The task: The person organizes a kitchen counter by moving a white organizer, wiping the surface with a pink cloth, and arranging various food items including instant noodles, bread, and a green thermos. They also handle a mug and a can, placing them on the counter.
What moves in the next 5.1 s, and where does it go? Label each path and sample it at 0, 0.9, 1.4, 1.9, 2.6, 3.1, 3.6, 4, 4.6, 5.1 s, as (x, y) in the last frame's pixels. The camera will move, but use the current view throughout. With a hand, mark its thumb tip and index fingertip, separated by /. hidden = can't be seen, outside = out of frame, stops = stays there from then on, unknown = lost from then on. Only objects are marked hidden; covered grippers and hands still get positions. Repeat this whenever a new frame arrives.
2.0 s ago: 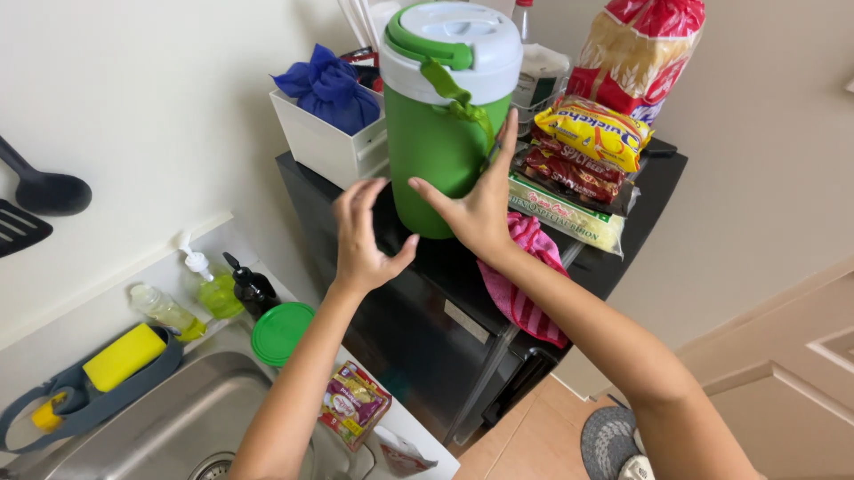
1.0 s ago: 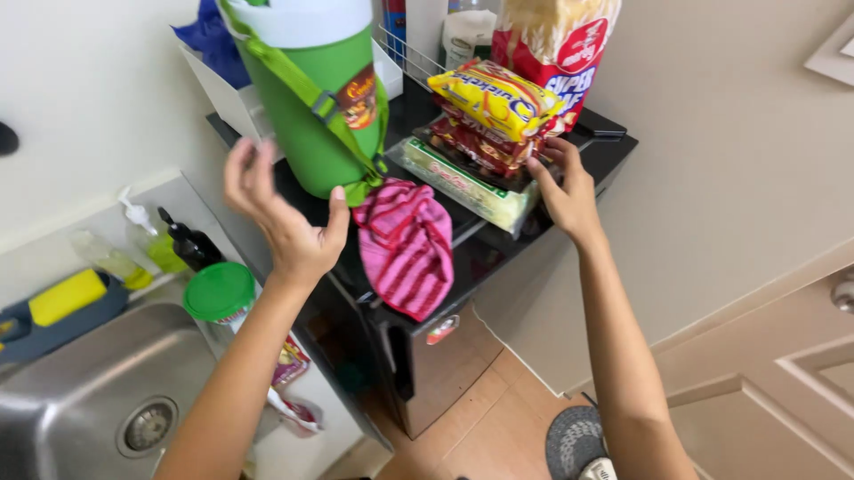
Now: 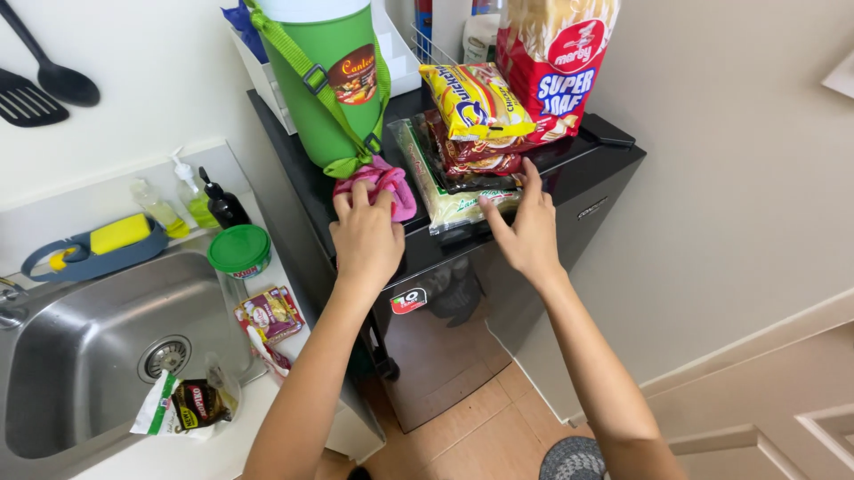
pink striped cloth: (379, 189) (376, 193) (360, 199) (314, 205) (284, 208) (218, 226) (239, 392) (159, 465) outside outside
stack of instant noodle packets: (470, 140) (471, 155) (472, 161) (464, 168) (454, 148) (442, 142) (443, 167) stops
left hand: (400, 232)/(387, 199) (409, 232)/(394, 197) (357, 232)/(352, 201) (292, 220)/(284, 193) (279, 227)/(268, 200) (214, 250)/(202, 222) (263, 391)/(265, 358) (202, 471)/(201, 439) outside (76, 469)/(79, 450)
right hand: (484, 202)/(528, 159) (467, 241)/(503, 212) (461, 235)/(491, 215) (433, 240)/(466, 225) (405, 212)/(435, 202) (378, 233)/(398, 213) (237, 382)/(245, 345) (156, 437)/(165, 435) outside/(56, 460) outside/(72, 468)

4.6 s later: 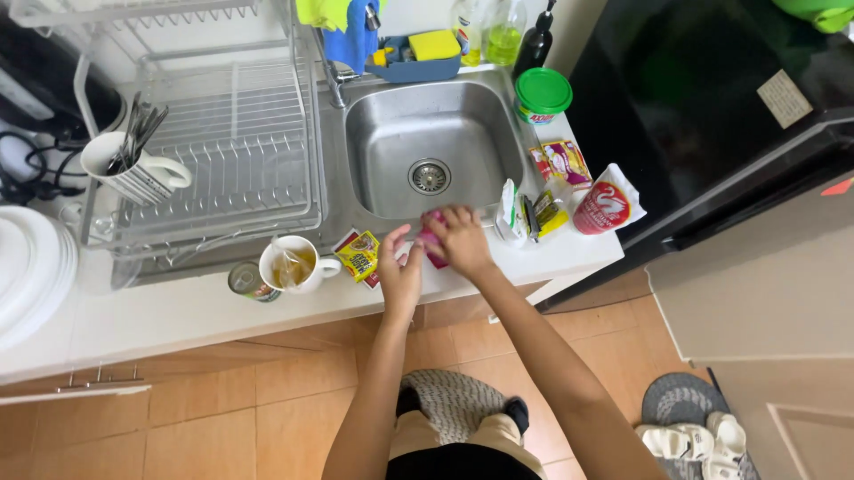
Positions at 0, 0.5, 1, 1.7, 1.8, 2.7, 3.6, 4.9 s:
green thermos jug with white lid: (821, 11) (821, 11) (821, 11) outside outside outside stops
pink striped cloth: (434, 235) (431, 244) (428, 253) stops
left hand: (417, 243)/(405, 227) (439, 230)/(438, 217) (653, 131)/(654, 110) (808, 28)/outside (814, 14)/outside outside outside outside
right hand: (421, 242)/(425, 217) (426, 265)/(431, 228) (717, 155)/(735, 131) outside outside (839, 11)/outside (809, 11)/outside outside

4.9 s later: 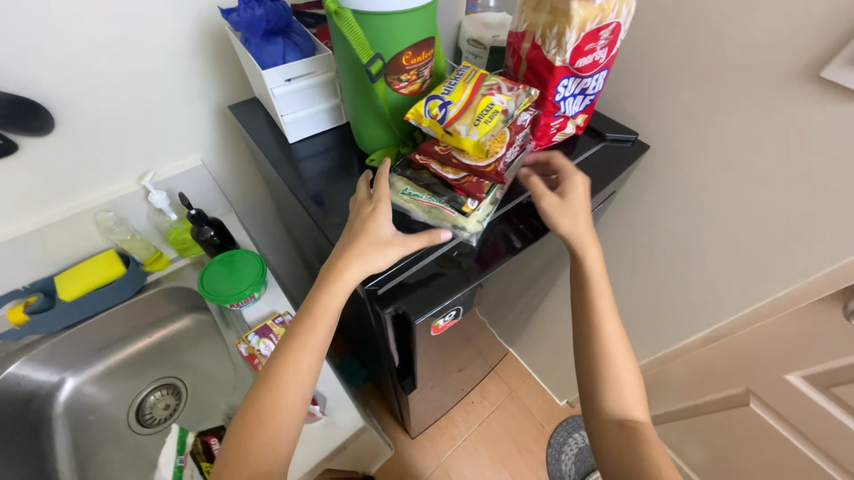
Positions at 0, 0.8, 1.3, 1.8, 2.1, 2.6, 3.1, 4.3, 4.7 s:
stack of instant noodle packets: (464, 144) (445, 168) (425, 173) (452, 170) (486, 157) (494, 154) (521, 151) (533, 129) (527, 105)
bread loaf in red Super Loaf bag: (568, 64) (568, 64) (568, 64) (568, 64) (568, 64) (568, 64) (568, 64) (675, 32) (700, 56)
left hand: (446, 235)/(384, 159) (414, 223)/(335, 176) (411, 257)/(330, 201) (450, 255)/(379, 193) (472, 263)/(407, 196) (489, 253)/(427, 194) (510, 243)/(446, 188) (520, 211)/(459, 166) (520, 178)/(464, 137)
right hand: (524, 172)/(527, 161) (464, 236)/(472, 219) (504, 187)/(506, 165) (517, 193)/(517, 174) (547, 174)/(554, 159) (561, 181)/(568, 165) (593, 157)/(642, 130) (641, 92)/(763, 28) (664, 123)/(787, 64)

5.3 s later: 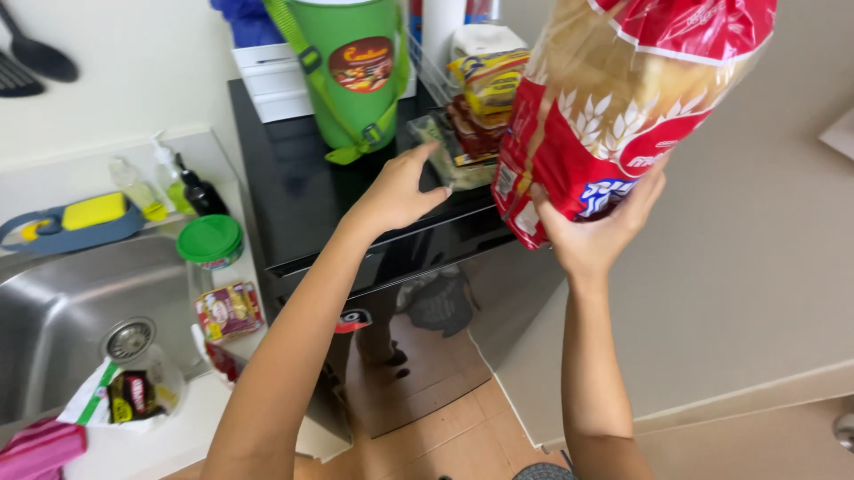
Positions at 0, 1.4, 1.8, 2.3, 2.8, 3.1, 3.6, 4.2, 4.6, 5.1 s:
green thermos jug with white lid: (350, 64) (350, 64) (364, 40) (372, 42) (354, 43) (317, 55) (274, 62) (276, 54) stops
stack of instant noodle packets: (478, 113) (525, 113) stops
bread loaf in red Super Loaf bag: (621, 120) (250, 66) (257, 59) (251, 62) (211, 70) (150, 93) (128, 156) (233, 128) (395, 92) (386, 102)
left hand: (450, 192)/(426, 140) (281, 169)/(240, 105) (283, 158)/(248, 99) (295, 147)/(216, 75) (258, 131)/(188, 85) (208, 160)/(131, 113) (184, 225)/(118, 169) (265, 210)/(205, 132) (400, 166)/(348, 93) (333, 170)/(323, 160)
right hand: (539, 189)/(657, 142) (349, 105)/(386, 79) (346, 119)/(422, 71) (357, 113)/(432, 66) (336, 121)/(413, 59) (305, 129)/(378, 66) (263, 140)/(345, 76) (293, 169)/(300, 135) (427, 113)/(438, 74) (392, 146)/(470, 115)

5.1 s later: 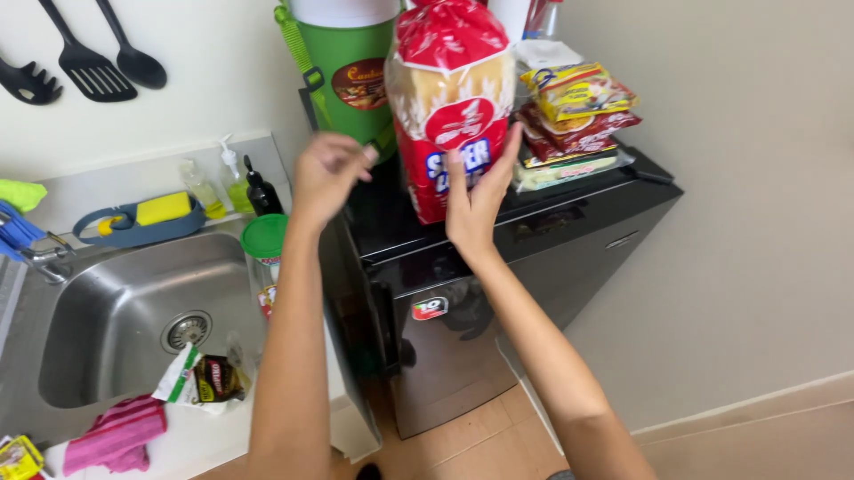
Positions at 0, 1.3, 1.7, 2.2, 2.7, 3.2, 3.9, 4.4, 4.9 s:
green thermos jug with white lid: (347, 67) (351, 61) (355, 62) (355, 55) (362, 52) (363, 66) (355, 64) stops
bread loaf in red Super Loaf bag: (451, 113) (424, 45) (420, 49) (434, 55) (448, 48) (448, 68) (448, 68) (448, 68) (446, 52)
left hand: (387, 176)/(374, 167) (384, 139)/(306, 77) (383, 138)/(306, 77) (381, 132)/(314, 76) (381, 133)/(321, 101) (384, 149)/(322, 122) (373, 188)/(325, 155) (421, 178)/(417, 151) (445, 143)/(404, 118)
right hand: (451, 152)/(520, 124) (430, 103)/(493, 59) (419, 96)/(484, 61) (419, 126)/(482, 82) (430, 141)/(484, 102) (431, 155)/(488, 114) (423, 191)/(429, 179) (432, 188)/(430, 181) (477, 141)/(480, 122)

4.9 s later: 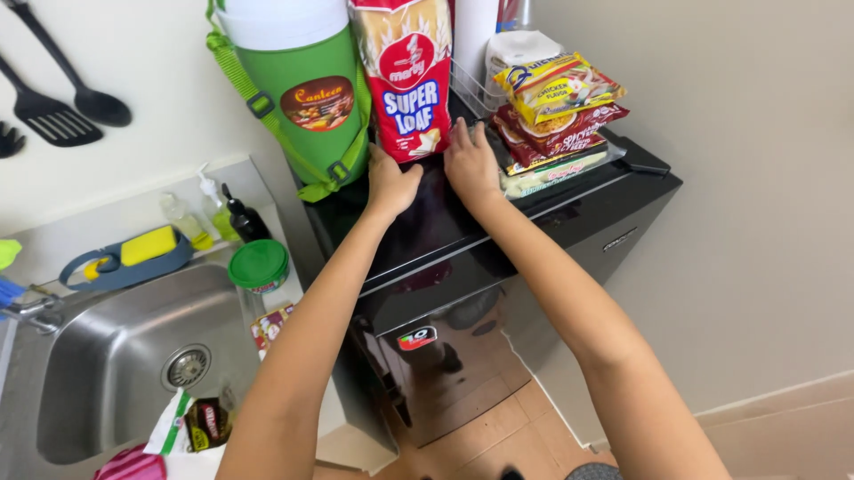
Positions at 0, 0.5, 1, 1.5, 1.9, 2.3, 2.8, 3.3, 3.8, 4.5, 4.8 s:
green thermos jug with white lid: (302, 87) (302, 87) (302, 87) (302, 87) (302, 87) (302, 87) (302, 87) (302, 87) (311, 74) (364, 64) (367, 73)
bread loaf in red Super Loaf bag: (406, 73) (402, 75) (409, 78) (407, 76) (433, 63) (466, 61) (462, 66) (471, 59) stops
left hand: (418, 167)/(372, 144) (426, 155)/(362, 117) (428, 157)/(367, 114) (428, 156)/(365, 111) (449, 142)/(392, 98) (462, 133)/(415, 93) (460, 126)/(419, 96) (413, 174)/(398, 151) (333, 154)/(274, 138) (376, 151)/(337, 127) (405, 171)/(332, 128)
right hand: (452, 161)/(454, 140) (462, 173)/(464, 155) (464, 175)/(466, 153) (413, 130)/(468, 81) (434, 102)/(471, 58) (453, 92)/(506, 60) (432, 112)/(495, 77) (410, 135)/(429, 110) (341, 159)/(371, 117) (380, 155)/(418, 105) (434, 172)/(443, 153)

